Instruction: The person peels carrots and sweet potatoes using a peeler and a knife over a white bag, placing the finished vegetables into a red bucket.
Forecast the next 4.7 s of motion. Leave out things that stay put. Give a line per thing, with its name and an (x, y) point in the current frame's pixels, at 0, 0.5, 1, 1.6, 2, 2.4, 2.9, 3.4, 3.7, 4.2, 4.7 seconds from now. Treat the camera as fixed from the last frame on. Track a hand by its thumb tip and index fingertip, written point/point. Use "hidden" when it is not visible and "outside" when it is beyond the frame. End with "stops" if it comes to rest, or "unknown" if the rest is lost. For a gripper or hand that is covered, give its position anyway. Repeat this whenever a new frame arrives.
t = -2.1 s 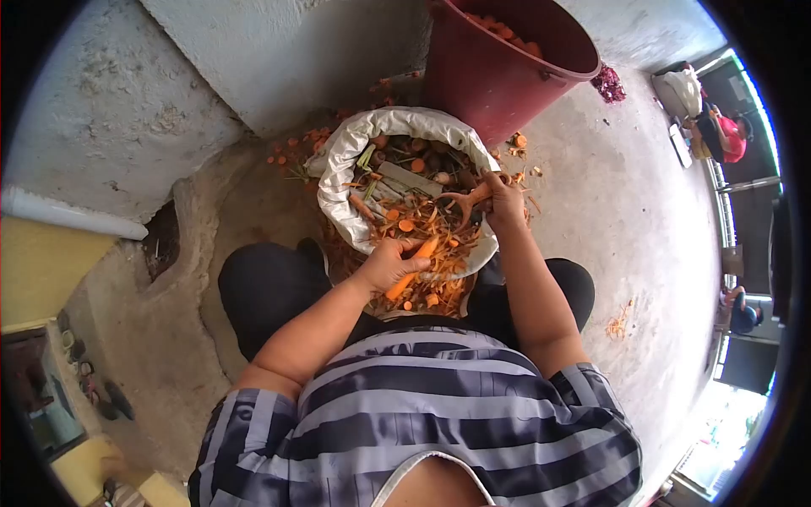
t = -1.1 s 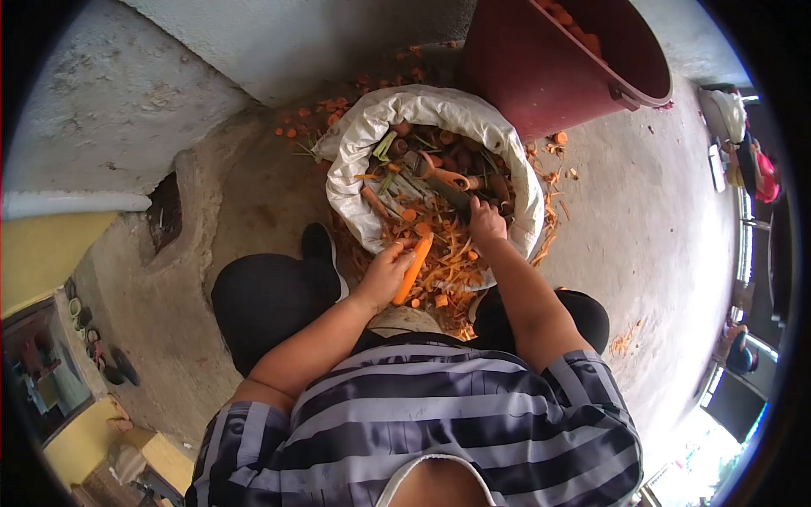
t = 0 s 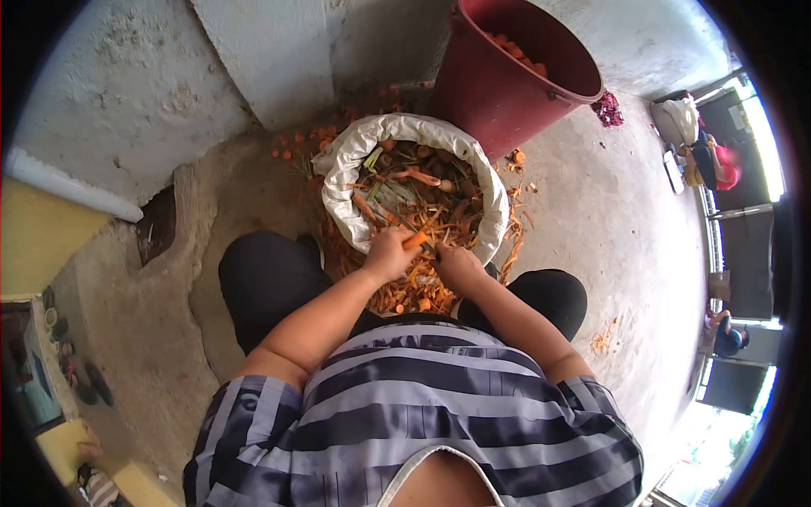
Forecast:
broad knife with black handle: (424, 243) (400, 213) (389, 218) (381, 223) (439, 209) (414, 239) (412, 235) (416, 225) stops
slim peeled carrot: (408, 243) (390, 237) (392, 248) (389, 250) (415, 230) (399, 248) (536, 60) (410, 164) (417, 150) (430, 127) hidden
white woven sack: (413, 203) (413, 203) (413, 203) (413, 203) (413, 203) (413, 203) (413, 203) (413, 203) (413, 203) (420, 180) (419, 186)
left hand: (418, 247)/(411, 236) (390, 200)/(401, 211) (394, 207)/(401, 211) (386, 211)/(394, 213) (417, 232)/(414, 228) (403, 254)/(393, 245) (494, 94)/(480, 65) (397, 146)/(383, 131) (393, 181)/(390, 165) (409, 107)/(397, 109) (392, 103)/(379, 106)
right hand: (434, 263)/(443, 254) (413, 252)/(421, 245) (400, 258)/(423, 239) (392, 259)/(418, 237) (443, 220)/(441, 238) (420, 242)/(430, 264) (433, 249)/(445, 247) (456, 167)/(461, 165) (417, 159)/(419, 152) (425, 135)/(428, 131) (431, 162)/(434, 160)

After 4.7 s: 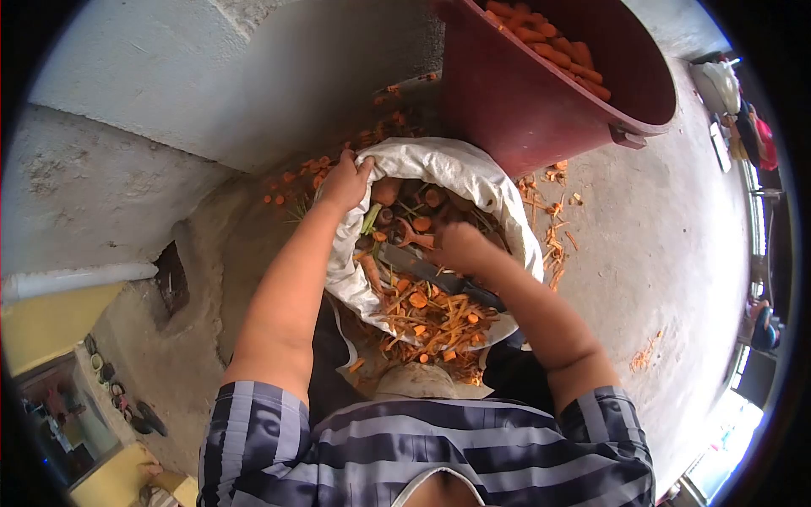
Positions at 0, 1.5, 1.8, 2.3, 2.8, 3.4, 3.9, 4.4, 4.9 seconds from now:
orange Y-shaped peeler: (416, 237) (416, 237) (416, 237) (420, 249) (425, 261) (419, 263) (415, 266) (463, 273) (495, 362)
thick forked carrot: (385, 193) (385, 193) (385, 193) (385, 193) (419, 285) (417, 276) (417, 294) (430, 308) (409, 373)
white woven sack: (431, 243) (460, 280) (449, 270) (445, 266) (438, 259) (434, 259) (426, 257) stops
left hand: (370, 157)/(357, 156) (469, 237)/(478, 253) (414, 206)/(425, 225) (418, 212)/(426, 228) (378, 195)/(366, 199) (419, 238)/(428, 222) (408, 295)/(413, 278) (413, 325)/(407, 288) (404, 386)/(422, 364)
right hand: (432, 254)/(439, 241) (486, 277)/(483, 269) (478, 299)/(475, 290) (428, 276)/(419, 261) (446, 290)/(447, 273) (434, 272)/(436, 265) (428, 281)/(437, 266) (472, 292)/(470, 277) (525, 376)/(526, 360)

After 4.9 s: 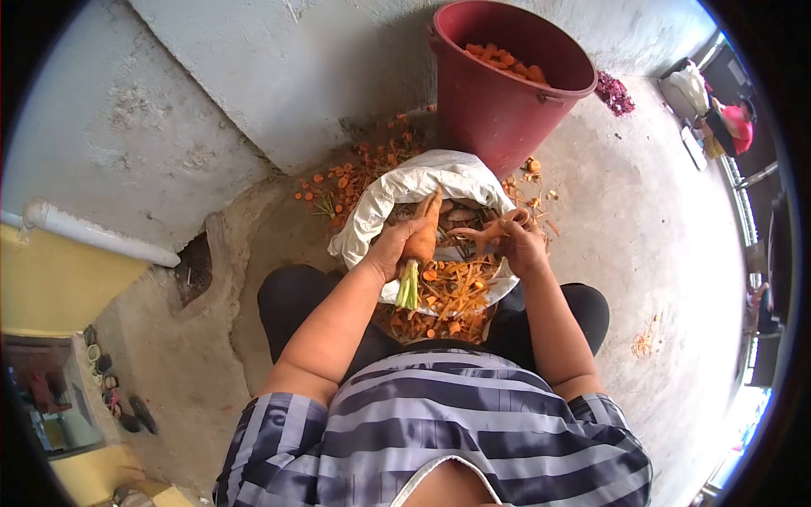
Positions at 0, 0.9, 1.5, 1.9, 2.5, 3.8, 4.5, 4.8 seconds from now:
orange Y-shaped peeler: (485, 234) (493, 211) (481, 212) (490, 213) (490, 212) (451, 228) (404, 249) (492, 208)
thick forked carrot: (423, 233) (398, 266) (404, 256) (418, 265) (408, 260) stops
left hand: (421, 221)/(432, 222) (402, 243)/(422, 256) (408, 241)/(425, 251) (414, 250)/(430, 257) (414, 247)/(430, 254) (410, 235)/(429, 246) (412, 240)/(431, 251) (414, 247)/(431, 256)
right hand: (504, 219)/(504, 213) (519, 181)/(524, 187) (506, 189)/(512, 195) (507, 187)/(512, 196) (507, 189)/(511, 198) (474, 200)/(481, 205) (436, 218)/(445, 221) (508, 183)/(513, 190)

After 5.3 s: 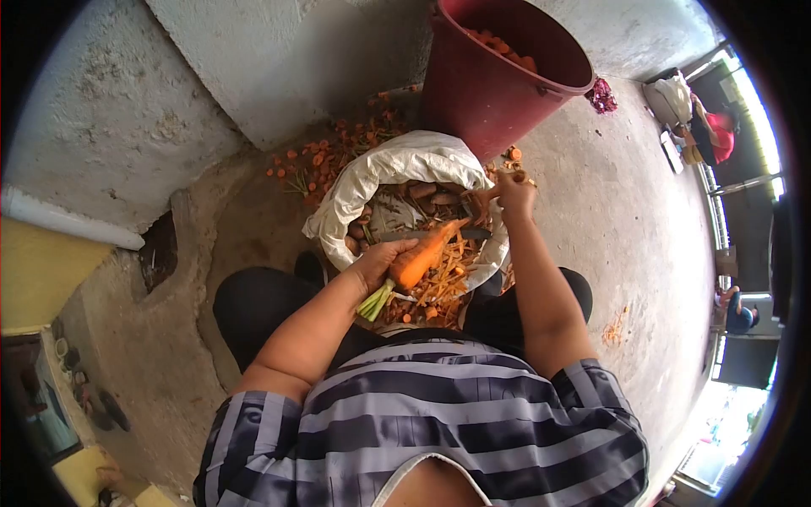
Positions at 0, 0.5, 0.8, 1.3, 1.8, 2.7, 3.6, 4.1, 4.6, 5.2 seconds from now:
orange Y-shaped peeler: (487, 195) (467, 202) (446, 233) (473, 206) (490, 198) (430, 232) (446, 221) (470, 193) (407, 202) (407, 202)
broad knife with black handle: (464, 234) (464, 234) (464, 234) (464, 234) (464, 234) (464, 234) (464, 234) (464, 234) (455, 231) (447, 228)
thick forked carrot: (422, 256) (419, 253) (416, 249) (415, 248) (414, 248) (414, 241) (423, 246) (420, 239) (383, 200) (386, 204)
left hand: (413, 237)/(429, 244) (411, 235)/(427, 241) (410, 230)/(424, 238) (410, 230)/(427, 236) (409, 231)/(427, 238) (408, 222)/(428, 230) (410, 224)/(426, 236) (420, 260)/(421, 235) (392, 201)/(391, 199) (403, 210)/(397, 198)
right hand: (502, 170)/(504, 176) (480, 178)/(483, 185) (457, 198)/(461, 199) (491, 181)/(495, 187) (510, 174)/(511, 183) (435, 200)/(440, 205) (453, 192)/(457, 194) (481, 170)/(483, 179) (456, 225)/(460, 223) (457, 244)/(459, 232)

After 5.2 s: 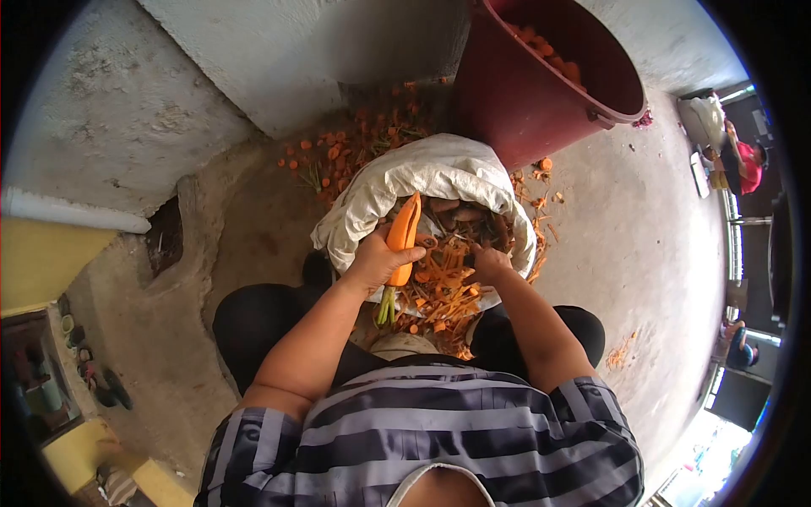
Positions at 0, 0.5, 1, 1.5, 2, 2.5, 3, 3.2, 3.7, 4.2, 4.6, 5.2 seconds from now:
broad knife with black handle: (466, 252) (486, 242) (453, 275) (511, 257) (457, 222) (444, 211) (452, 214) (449, 214) (459, 215) (478, 202) (467, 215) (471, 212)
thick forked carrot: (402, 241) (408, 253) (439, 286) (430, 271) (447, 250) (442, 236) (448, 240) (444, 238) (453, 245) (465, 250) (468, 263) (461, 247)
left hand: (420, 252)/(415, 233) (417, 278)/(404, 248) (440, 308)/(426, 276) (431, 247)/(447, 255) (459, 219)/(479, 217) (451, 205)/(466, 209) (455, 207)/(469, 214) (449, 211)/(462, 216) (460, 212)/(472, 215) (473, 275)/(472, 235) (474, 284)/(474, 258) (464, 255)/(455, 240)
right hand: (475, 272)/(479, 258) (517, 296)/(529, 288) (475, 302)/(484, 291) (481, 306)/(488, 275) (470, 265)/(487, 256) (465, 252)/(483, 245) (471, 255)/(488, 252) (468, 255)/(485, 252) (462, 265)/(487, 227) (479, 277)/(487, 235) (472, 292)/(497, 250) (472, 255)/(477, 254)

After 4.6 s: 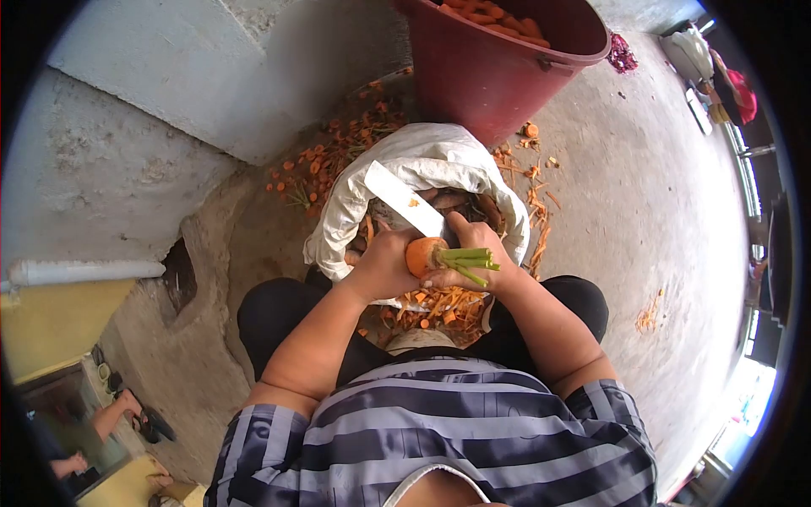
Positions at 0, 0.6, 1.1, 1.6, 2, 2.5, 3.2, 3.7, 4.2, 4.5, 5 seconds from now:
broad knife with black handle: (412, 207) (412, 203) (401, 214) (439, 222) (429, 202) (406, 231) (400, 239) (392, 238) (393, 232) (401, 219) (390, 230)
thick forked carrot: (423, 255) (416, 240) (410, 249) (403, 237) (393, 231) (360, 216) (354, 218) (355, 214) (350, 213) stops
left hand: (433, 276)/(428, 249) (422, 247)/(408, 234) (422, 278)/(418, 251) (422, 237)/(406, 216) (377, 190)/(403, 196) (333, 178)/(357, 183) (335, 178)/(345, 181) (321, 185)/(346, 184) (337, 182)/(341, 182) (322, 181)/(335, 182) (338, 177)/(329, 183)
right hand: (427, 286)/(454, 236) (418, 248)/(433, 244) (418, 249)/(419, 239) (444, 215)/(437, 253) (434, 235)/(435, 201) (437, 276)/(428, 218) (432, 281)/(419, 224) (416, 286)/(409, 229) (422, 274)/(412, 221) (422, 264)/(421, 210) (423, 269)/(409, 222)

